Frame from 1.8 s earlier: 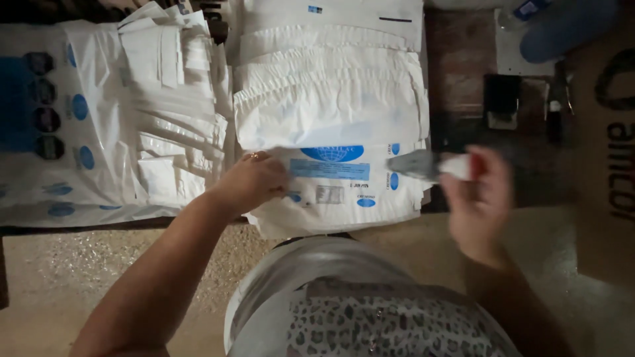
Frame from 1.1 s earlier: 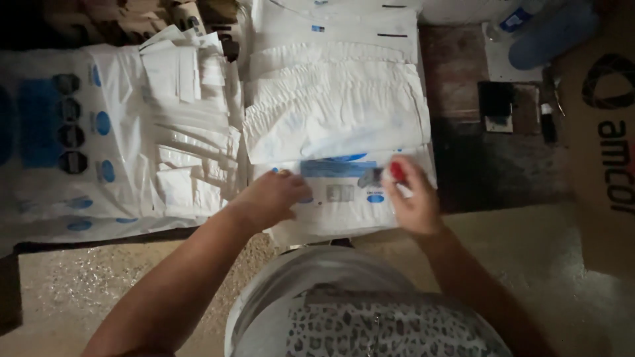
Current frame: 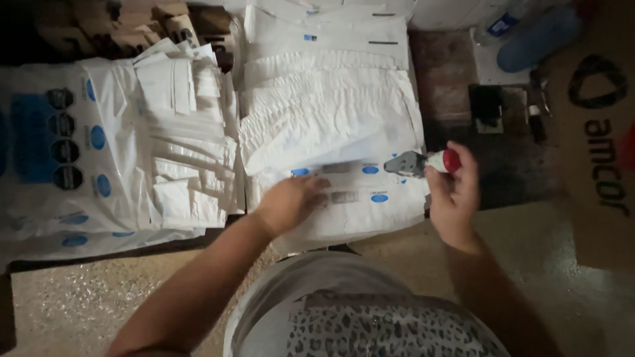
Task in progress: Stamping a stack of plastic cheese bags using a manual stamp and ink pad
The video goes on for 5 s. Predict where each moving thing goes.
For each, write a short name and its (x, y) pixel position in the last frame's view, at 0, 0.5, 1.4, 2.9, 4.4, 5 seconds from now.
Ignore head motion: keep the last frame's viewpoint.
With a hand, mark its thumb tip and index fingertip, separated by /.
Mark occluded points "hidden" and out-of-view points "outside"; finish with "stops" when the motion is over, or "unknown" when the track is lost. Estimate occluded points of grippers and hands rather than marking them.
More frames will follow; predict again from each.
hand stamp with red knob: (421, 163) (393, 158) (394, 177) (506, 98) (425, 170) (389, 146)
bunch of white and blue plastic cheese bags: (339, 183) (336, 174) (340, 174) (344, 161) (339, 178) (339, 172)
left hand: (321, 199)/(328, 187) (329, 181)/(334, 144) (322, 151)/(320, 147) (335, 148)/(315, 107) (298, 166)/(304, 168) (314, 197)/(313, 187)
right hand: (429, 168)/(454, 144) (395, 165)/(408, 139) (397, 187)/(410, 163) (517, 98)/(532, 76) (435, 176)/(456, 148) (395, 148)/(405, 120)

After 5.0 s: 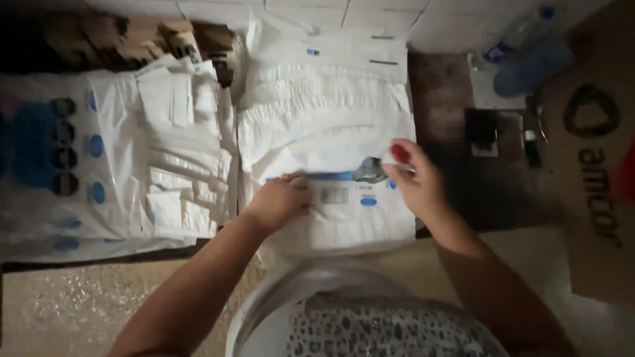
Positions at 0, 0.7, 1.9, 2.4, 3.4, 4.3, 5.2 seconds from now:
hand stamp with red knob: (380, 166) (373, 178) (372, 176) (432, 190) (380, 199) (383, 221) (385, 224)
left hand: (305, 212)/(304, 202) (314, 227)/(328, 209) (328, 218)/(339, 200) (314, 212)/(317, 210) (374, 204)/(371, 192) (378, 230)/(374, 210) (379, 230)/(372, 216)
right hand: (386, 168)/(397, 141) (375, 182)/(385, 157) (367, 176)/(377, 151) (447, 189)/(459, 170) (389, 219)/(398, 187) (392, 240)/(394, 208) (391, 243)/(389, 219)

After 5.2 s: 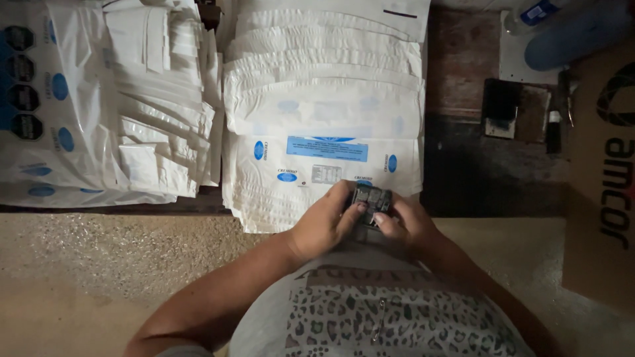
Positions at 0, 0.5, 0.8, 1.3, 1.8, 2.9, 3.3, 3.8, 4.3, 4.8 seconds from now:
hand stamp with red knob: (371, 201) (372, 205) (374, 205) (375, 213) (376, 214) (374, 215) (509, 129) (526, 102) (530, 99) (363, 167)
left hand: (364, 207)/(359, 191) (364, 210)/(359, 192) (366, 211)/(361, 194) (368, 217)/(362, 201) (369, 217)/(364, 201) (367, 220)/(366, 200) (359, 216)/(366, 196) (353, 213)/(355, 200) (302, 197)/(312, 188) (298, 197)/(311, 181)
right hand: (375, 221)/(377, 196) (373, 228)/(380, 202) (378, 217)/(377, 207) (377, 241)/(384, 206) (379, 232)/(386, 215) (374, 232)/(378, 214) (505, 146)/(535, 128) (533, 108)/(554, 82) (538, 103)/(559, 80) (358, 176)/(369, 152)

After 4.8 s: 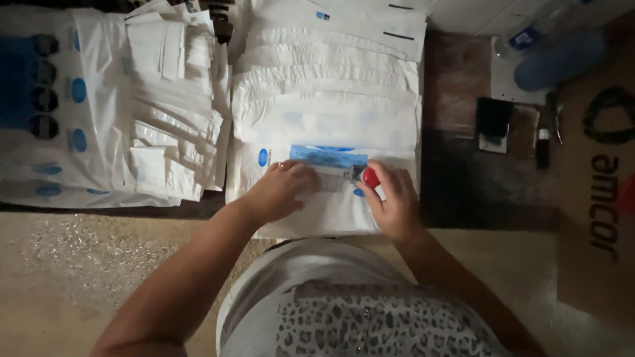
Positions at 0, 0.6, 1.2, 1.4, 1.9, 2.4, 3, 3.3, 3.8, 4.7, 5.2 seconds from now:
hand stamp with red knob: (363, 176) (416, 186) (364, 176) (383, 162) (393, 176) (338, 187) stops
left hand: (300, 205)/(313, 189) (312, 183)/(318, 183) (312, 172)/(311, 158) (319, 179)/(320, 156) (316, 174)/(329, 172) (332, 203)/(324, 178) (335, 207)/(330, 176) (335, 208)/(330, 177) stops
right hand: (358, 184)/(369, 161) (421, 197)/(446, 172) (362, 184)/(374, 160) (386, 167)/(399, 143) (417, 187)/(417, 183) (343, 208)/(347, 184) (350, 206)/(348, 177) (350, 205)/(348, 180) (345, 209)/(347, 179) (348, 207)/(347, 181) (347, 207)/(355, 183)

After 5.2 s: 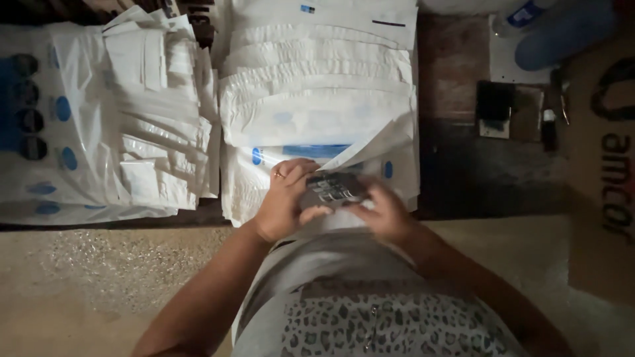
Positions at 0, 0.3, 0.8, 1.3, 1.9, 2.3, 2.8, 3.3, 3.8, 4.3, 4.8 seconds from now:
hand stamp with red knob: (335, 189) (507, 135) (523, 100) (517, 105) (402, 176) (376, 165) (373, 190) (408, 167) (359, 197) (412, 171) (449, 186)
bunch of white and blue plastic cheese bags: (323, 173) (327, 179) (323, 180) (324, 179) (323, 174) (323, 182) (319, 182) (318, 185) stops
left hand: (333, 213)/(322, 178) (312, 192)/(320, 181) (301, 208)/(316, 183) (307, 188)/(308, 188) (297, 158)/(295, 155) (301, 207)/(312, 187) (299, 168)/(300, 161) (305, 207)/(312, 198) (295, 169)/(301, 171) (311, 206)/(312, 203) (316, 212)/(316, 209)
right hand: (344, 205)/(351, 180) (511, 145)/(551, 126) (531, 105)/(552, 80) (525, 111)/(544, 89) (409, 184)/(425, 155) (375, 175)/(387, 149) (374, 203)/(389, 178) (420, 175)/(439, 151) (355, 205)/(370, 188) (428, 173)/(442, 151) (468, 188)/(487, 169)

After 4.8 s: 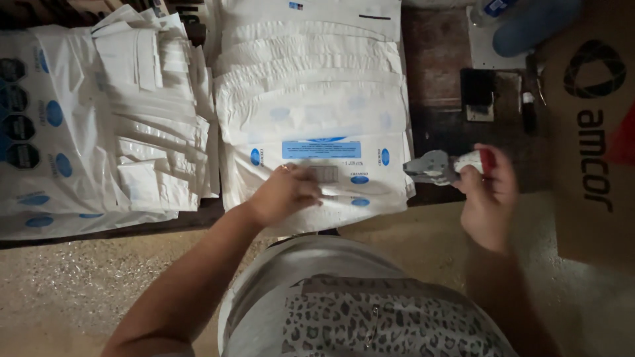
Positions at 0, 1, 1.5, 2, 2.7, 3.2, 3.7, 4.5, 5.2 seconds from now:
hand stamp with red knob: (446, 166) (381, 134) (532, 77) (508, 82) (437, 149) (412, 169) (380, 137) (450, 171) (450, 171)
bunch of white and blue plastic cheese bags: (321, 178) (321, 168) (322, 163) (323, 163) (323, 172) (323, 164) (321, 151) (320, 162) (301, 153)
left hand: (319, 203)/(319, 201) (309, 171)/(312, 170) (295, 180)/(311, 169) (314, 191)/(315, 161) (312, 212)/(314, 190) (302, 168)/(306, 169) (296, 130)/(289, 124) (306, 177)/(313, 168) (256, 163)/(275, 135)
right hand: (465, 166)/(480, 147) (383, 139)/(394, 112) (534, 87)/(557, 63) (511, 90)/(525, 68) (454, 149)/(465, 123) (434, 168)/(442, 143) (392, 142)/(405, 117) (386, 172)/(401, 121) (345, 146)/(326, 148)

